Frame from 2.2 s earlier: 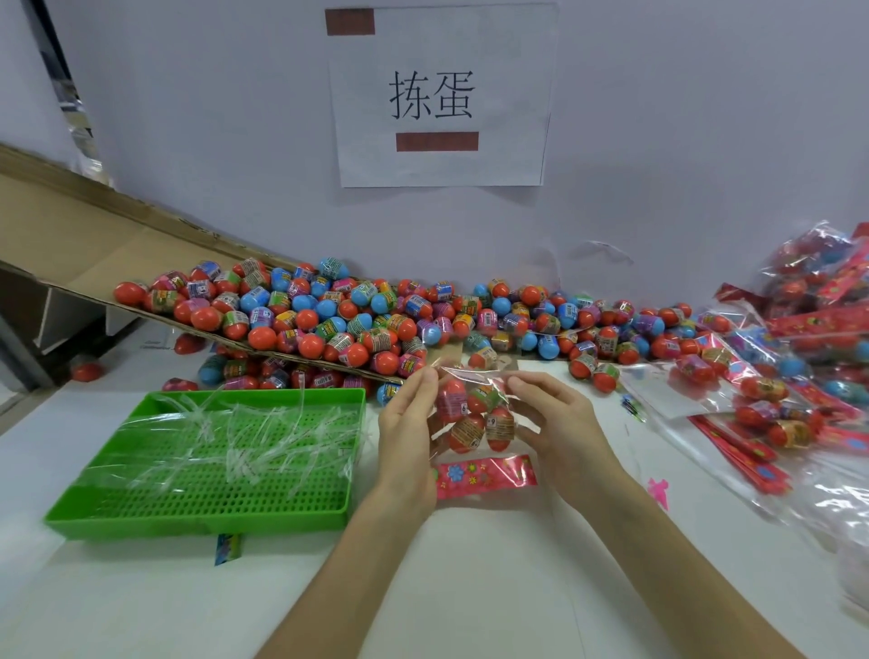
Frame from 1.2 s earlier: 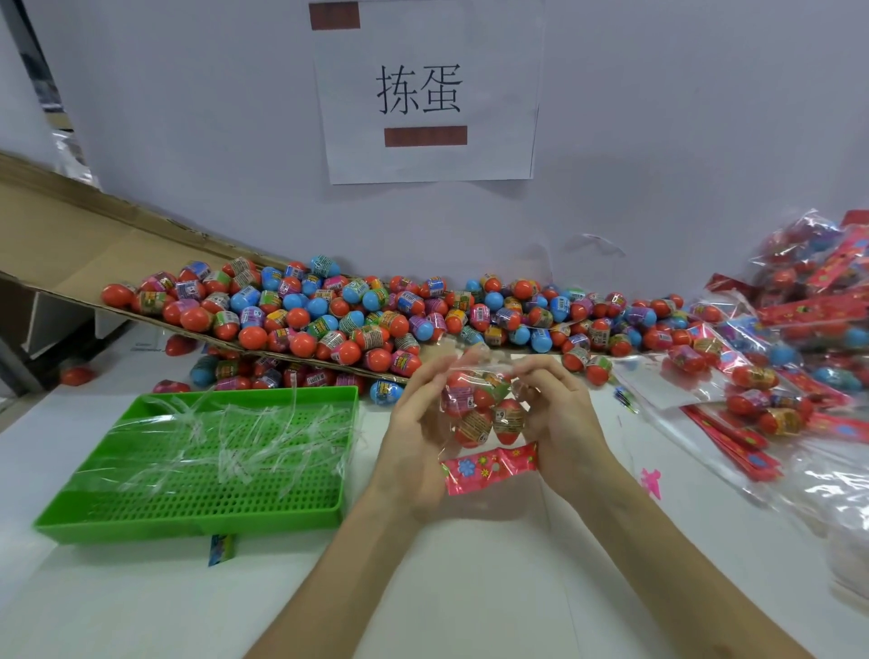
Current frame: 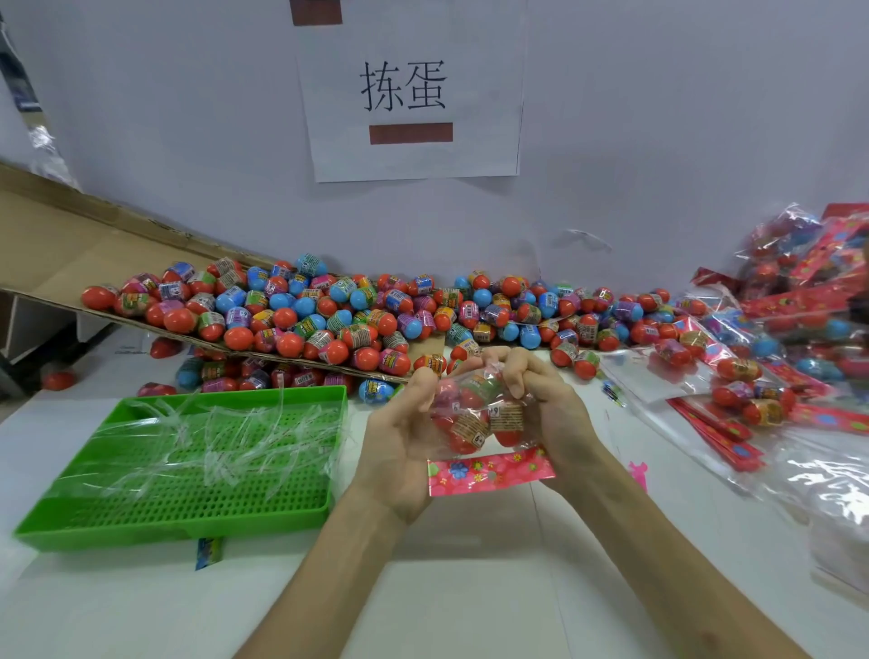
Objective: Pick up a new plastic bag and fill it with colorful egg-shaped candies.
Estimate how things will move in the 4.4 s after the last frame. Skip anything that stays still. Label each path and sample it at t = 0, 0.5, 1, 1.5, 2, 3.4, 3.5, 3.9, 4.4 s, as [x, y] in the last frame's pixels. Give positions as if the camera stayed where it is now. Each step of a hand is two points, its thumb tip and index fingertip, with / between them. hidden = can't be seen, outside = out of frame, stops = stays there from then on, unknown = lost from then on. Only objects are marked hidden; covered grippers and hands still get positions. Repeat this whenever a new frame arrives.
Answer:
clear bag of red candy eggs with red header: [485, 428] [477, 421] [465, 411] [433, 400] [443, 393] [463, 384] [466, 391] [482, 385] [465, 403]
left hand: [454, 378]/[458, 396] [447, 427]/[435, 383] [435, 423]/[432, 380] [420, 410]/[400, 376] [420, 409]/[410, 358] [429, 387]/[433, 385] [433, 385]/[434, 382] [451, 375]/[444, 366] [448, 376]/[452, 371]
right hand: [493, 389]/[511, 394] [490, 371]/[500, 390] [488, 375]/[458, 348] [473, 439]/[428, 361] [487, 366]/[476, 346] [514, 335]/[487, 333] [503, 340]/[485, 342] [522, 353]/[515, 359] [495, 347]/[480, 362]

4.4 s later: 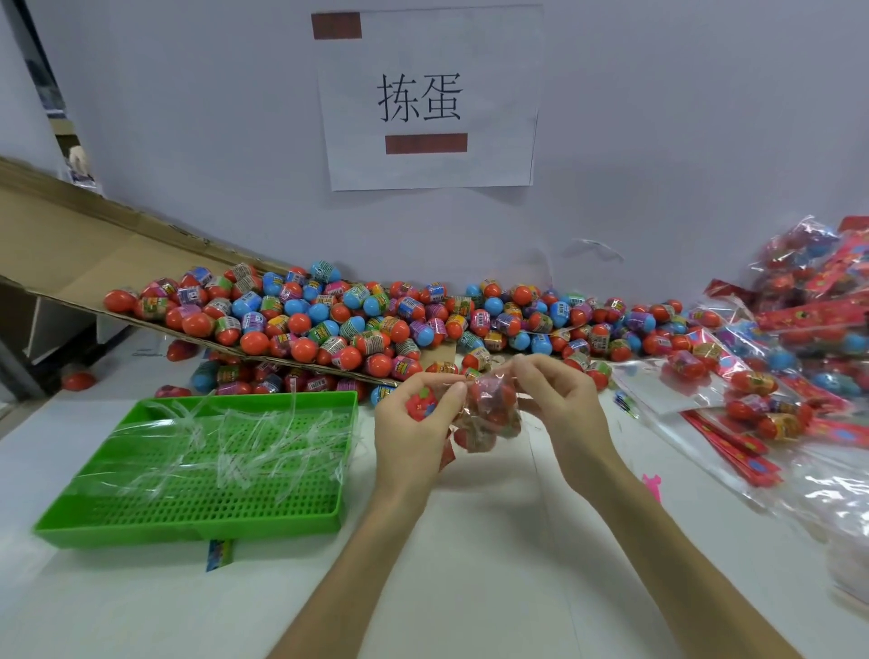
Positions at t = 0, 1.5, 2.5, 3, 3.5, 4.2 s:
clear bag of red candy eggs with red header: [478, 412] [476, 434] [467, 421] [490, 408] [773, 145] [863, 214]
left hand: [461, 384]/[465, 379] [458, 398]/[465, 403] [444, 373]/[444, 402] [476, 393]/[454, 383] [448, 383]/[461, 393] [454, 405]/[470, 405]
right hand: [509, 356]/[494, 371] [486, 389]/[483, 382] [466, 414]/[470, 380] [508, 373]/[507, 373] [766, 287]/[728, 263] [600, 390]/[611, 357]

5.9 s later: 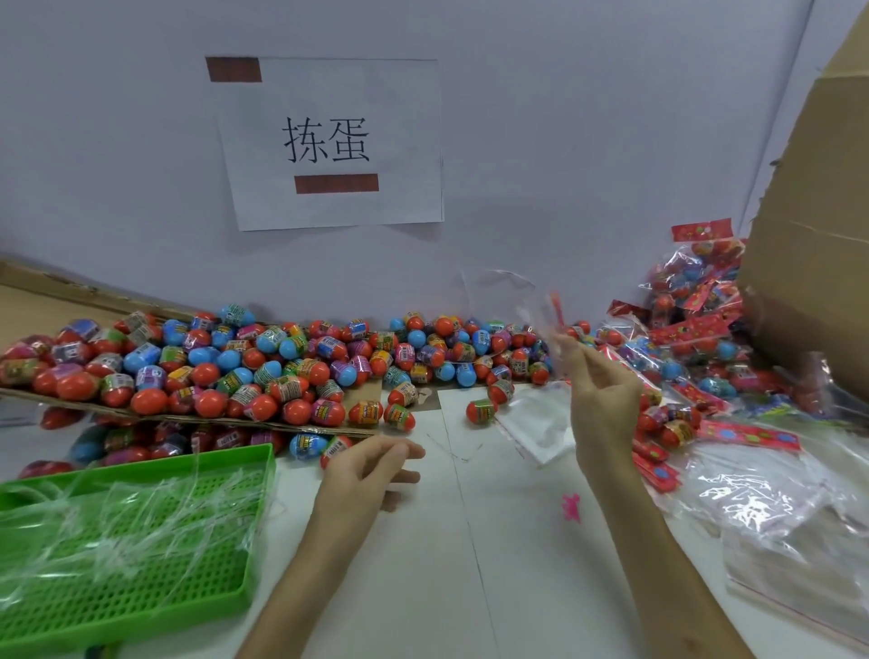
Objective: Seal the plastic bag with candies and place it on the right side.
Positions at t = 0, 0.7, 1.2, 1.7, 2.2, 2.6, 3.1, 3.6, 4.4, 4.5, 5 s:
second clear plastic bag with red header: [523, 310] [378, 423] [379, 409] [371, 424] [365, 424] [374, 427] [372, 420] [359, 421] [382, 436] [366, 439] [338, 432]
left hand: [400, 443]/[419, 446] [405, 435]/[414, 455] [392, 431]/[401, 440] [387, 425]/[385, 463] [391, 425]/[399, 432] [409, 433]/[407, 458] [406, 467]/[382, 495] [407, 473]/[393, 485] [375, 404]/[413, 409] [351, 414]/[380, 396] [317, 412]/[342, 391]
right hand: [565, 340]/[561, 329] [408, 427]/[396, 409] [385, 457]/[381, 401] [378, 457]/[371, 427] [418, 414]/[386, 430] [433, 402]/[384, 416] [408, 436]/[404, 422] [404, 430]/[403, 395] [408, 439]/[395, 403] [393, 442]/[385, 406] [446, 379]/[496, 340]

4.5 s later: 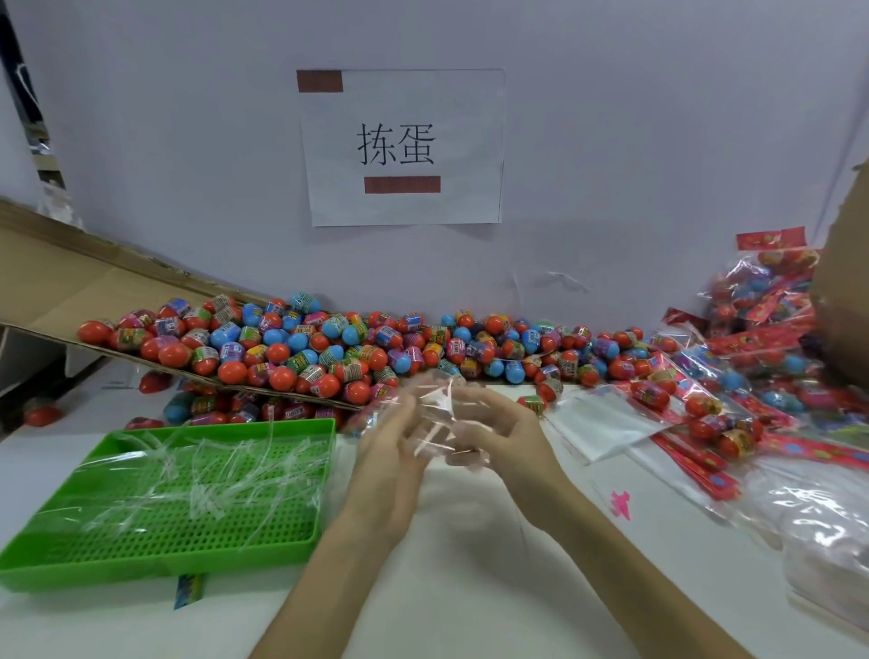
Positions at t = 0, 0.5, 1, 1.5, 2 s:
second clear plastic bag with red header: [424, 419] [397, 411] stops
red candy egg with printed band: [530, 406] [530, 406] [533, 394] [537, 382] [541, 371]
left hand: [411, 394]/[438, 380] [380, 390]/[402, 374] stops
right hand: [450, 423]/[444, 388] [497, 374]/[547, 339] [499, 373]/[533, 353] [515, 374]/[530, 345] [515, 347]/[514, 346]

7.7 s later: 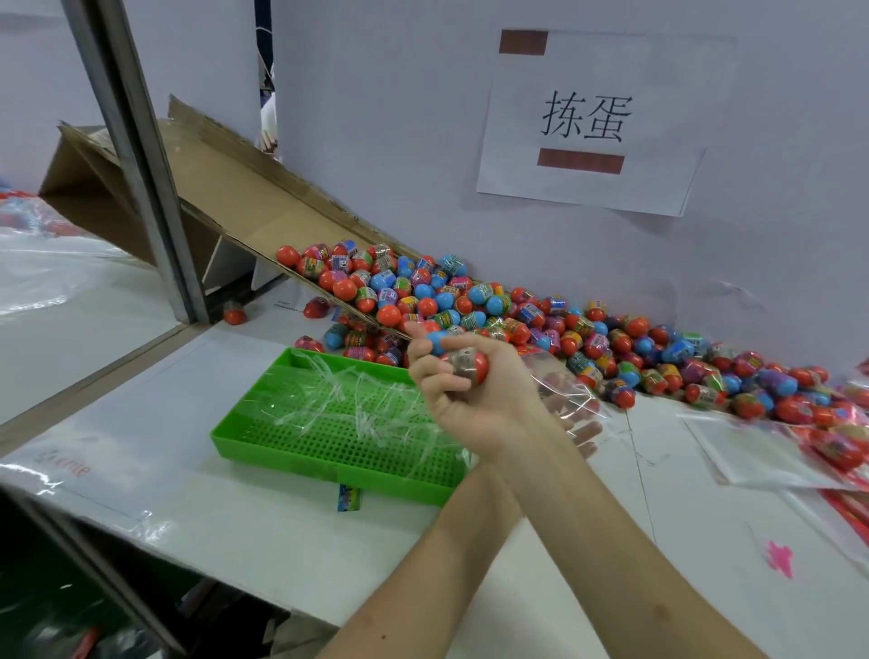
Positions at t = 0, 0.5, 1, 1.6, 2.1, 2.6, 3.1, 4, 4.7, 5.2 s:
second clear plastic bag with red header: hidden [545, 372] [523, 369] [536, 370] [554, 372] [561, 370] [563, 362] [548, 373] [556, 370] [522, 351]
red candy egg with printed band: hidden [670, 409] [643, 458] [669, 447] [645, 451] [643, 448] [646, 454] [651, 465] [609, 407] [555, 376]
blue candy egg with printed band: hidden [648, 351] [585, 442] [619, 416] [593, 422] [587, 424] [576, 413] [557, 398] [567, 390] [521, 356]

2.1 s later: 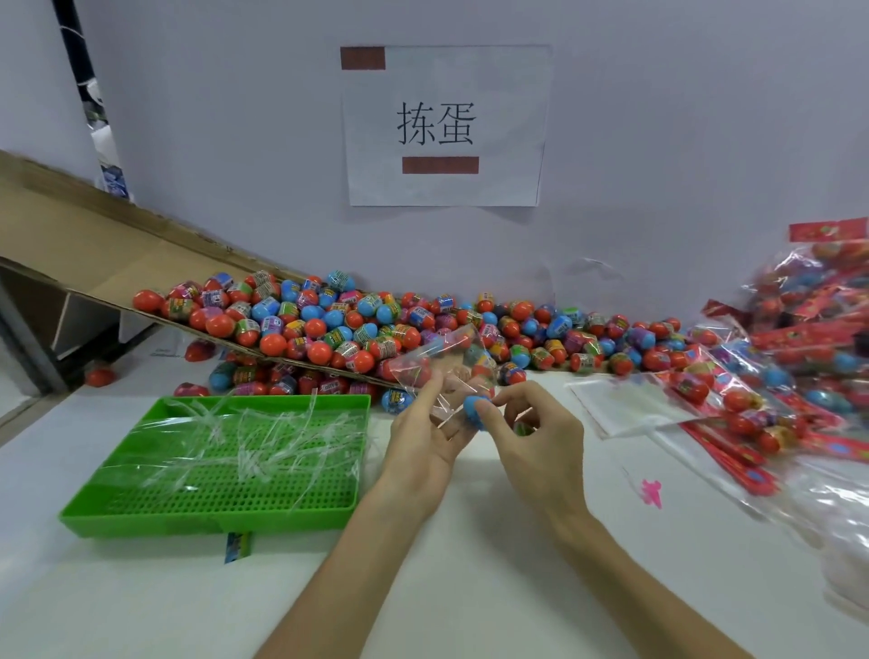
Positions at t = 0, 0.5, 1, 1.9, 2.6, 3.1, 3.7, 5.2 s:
second clear plastic bag with red header: [441, 370] [447, 366] [447, 358] [437, 371] [442, 367] [409, 356] [399, 356] [408, 367]
red candy egg with printed band: [524, 427] [523, 424] [525, 429] [529, 439] [489, 393] [444, 373] [413, 377] [424, 385]
blue candy egg with printed band: [477, 410] [473, 413] [462, 405] [449, 393] [455, 384] [409, 360] [399, 361] [409, 368]
left hand: [442, 373]/[467, 385] [439, 375]/[470, 374] [447, 374]/[469, 366] [447, 377]/[467, 376] [455, 374]/[488, 388] [433, 372]/[463, 378] [430, 372]/[453, 376] [455, 388]/[481, 390]
right hand: [474, 400]/[490, 406] [475, 401]/[488, 408] [479, 396]/[471, 379] [540, 378]/[509, 428] [477, 408]/[497, 400] [498, 406]/[474, 391] [507, 367]/[515, 359] [461, 406]/[452, 398]

